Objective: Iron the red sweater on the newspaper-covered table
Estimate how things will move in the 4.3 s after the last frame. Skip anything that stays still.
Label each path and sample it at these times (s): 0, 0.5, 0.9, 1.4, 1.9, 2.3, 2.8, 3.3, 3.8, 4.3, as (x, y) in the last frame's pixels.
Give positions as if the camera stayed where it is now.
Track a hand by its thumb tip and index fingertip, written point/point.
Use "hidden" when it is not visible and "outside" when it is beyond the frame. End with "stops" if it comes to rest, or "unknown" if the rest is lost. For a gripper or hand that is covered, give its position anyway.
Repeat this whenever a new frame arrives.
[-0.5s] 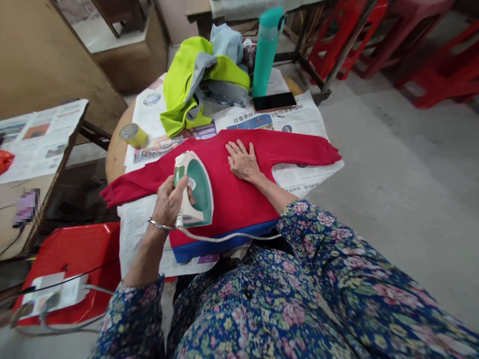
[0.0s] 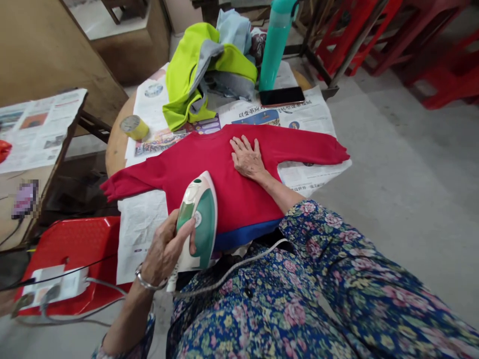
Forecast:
green and white clothes iron: (196, 221) (176, 204) (182, 226) (173, 210) (179, 225) (176, 208) (213, 222) (187, 201) (200, 210) (180, 193)
left hand: (198, 215)/(191, 236) (173, 194)/(170, 210) (179, 219)/(175, 242) (169, 199)/(167, 218) (176, 215)/(172, 238) (172, 198)/(170, 217) (215, 218)/(210, 234) (185, 191)/(183, 206) (198, 203)/(194, 221) (174, 179)/(173, 193)

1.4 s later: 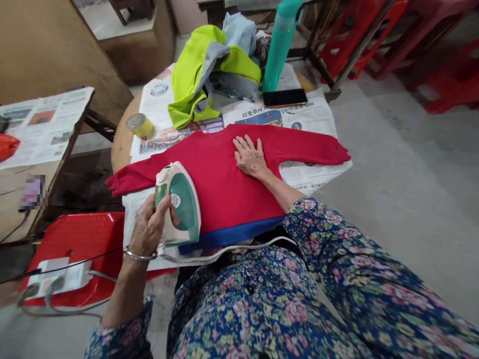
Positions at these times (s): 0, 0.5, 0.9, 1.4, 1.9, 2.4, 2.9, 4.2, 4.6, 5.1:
green and white clothes iron: (177, 204) (183, 218) (180, 203) (216, 216) (191, 196) (204, 205) (184, 189) (192, 200) (186, 179) (167, 176)
left hand: (173, 193)/(171, 212) (180, 209)/(176, 231) (176, 193)/(174, 211) (218, 212)/(213, 228) (189, 186)/(186, 200) (202, 198)/(197, 215) (179, 174)/(177, 188) (191, 190)/(186, 208) (182, 167)/(180, 180) (162, 161)/(161, 170)

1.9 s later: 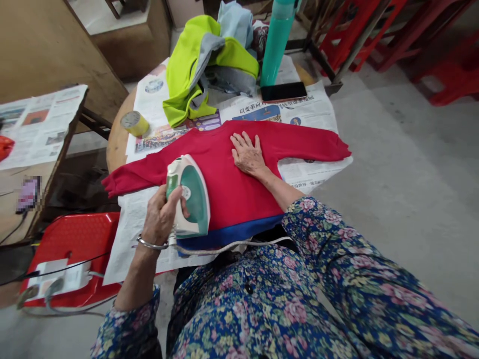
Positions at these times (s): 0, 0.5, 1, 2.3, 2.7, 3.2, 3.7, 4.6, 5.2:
green and white clothes iron: (187, 196) (200, 206) (180, 189) (187, 201) (182, 180) (163, 177) (166, 206) (173, 202) (178, 164)
left hand: (185, 187)/(182, 201) (198, 199)/(193, 217) (174, 175)/(173, 189) (186, 191)/(182, 209) (177, 167)/(176, 180) (157, 161)/(156, 171) (161, 198)/(157, 216) (171, 193)/(164, 211) (172, 145)/(172, 155)

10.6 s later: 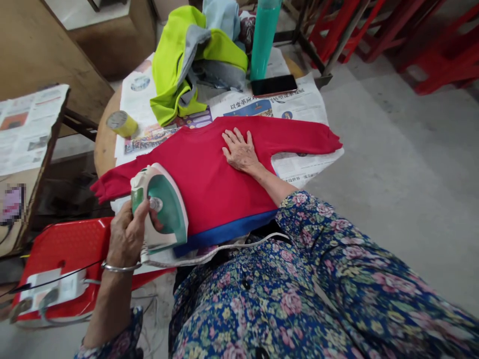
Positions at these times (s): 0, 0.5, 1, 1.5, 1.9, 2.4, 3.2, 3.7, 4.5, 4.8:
green and white clothes iron: (198, 211) (214, 210) (222, 231) (221, 196) (230, 192) (237, 195) (235, 200) (221, 192) (167, 220) (176, 202)
right hand: (222, 149)/(218, 134) (222, 146)/(217, 134) (220, 152)/(215, 137) (231, 154)/(226, 138) stops

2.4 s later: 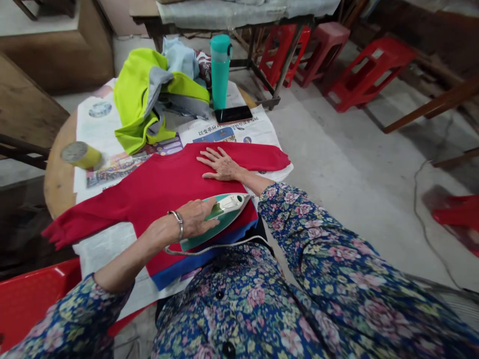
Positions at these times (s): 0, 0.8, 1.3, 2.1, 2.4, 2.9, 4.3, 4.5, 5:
green and white clothes iron: (215, 216) (213, 222) (199, 215) (147, 256) (156, 237) (154, 217) (155, 206) (173, 197) (178, 176)
left hand: (215, 220)/(213, 211) (201, 226)/(207, 217) (195, 218)/(194, 208) (150, 256)/(136, 271) (161, 230)/(152, 244) (143, 190)/(145, 205) (155, 193)/(146, 209) (180, 194)/(163, 203) (183, 161)/(172, 166)
right hand: (201, 175)/(194, 158) (201, 174)/(194, 158) (201, 174)/(195, 158) (203, 174)/(197, 160) (202, 175)/(197, 160) (202, 174)/(196, 160) (200, 183)/(195, 155) (201, 186)/(196, 148) (201, 186)/(196, 150)

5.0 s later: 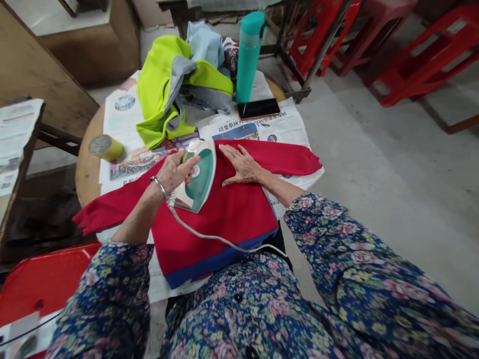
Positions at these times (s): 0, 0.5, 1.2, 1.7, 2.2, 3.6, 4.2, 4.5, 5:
green and white clothes iron: (195, 175) (160, 212) (168, 215) (166, 224) (165, 230) (162, 196) (198, 211) (177, 188) (184, 230)
left hand: (201, 159)/(190, 164) (152, 187)/(149, 207) (160, 192)/(158, 209) (160, 203)/(157, 221) (160, 210)/(157, 230) (157, 169)/(151, 188) (202, 195)/(192, 210) (176, 158)/(166, 178) (178, 211)/(174, 228)

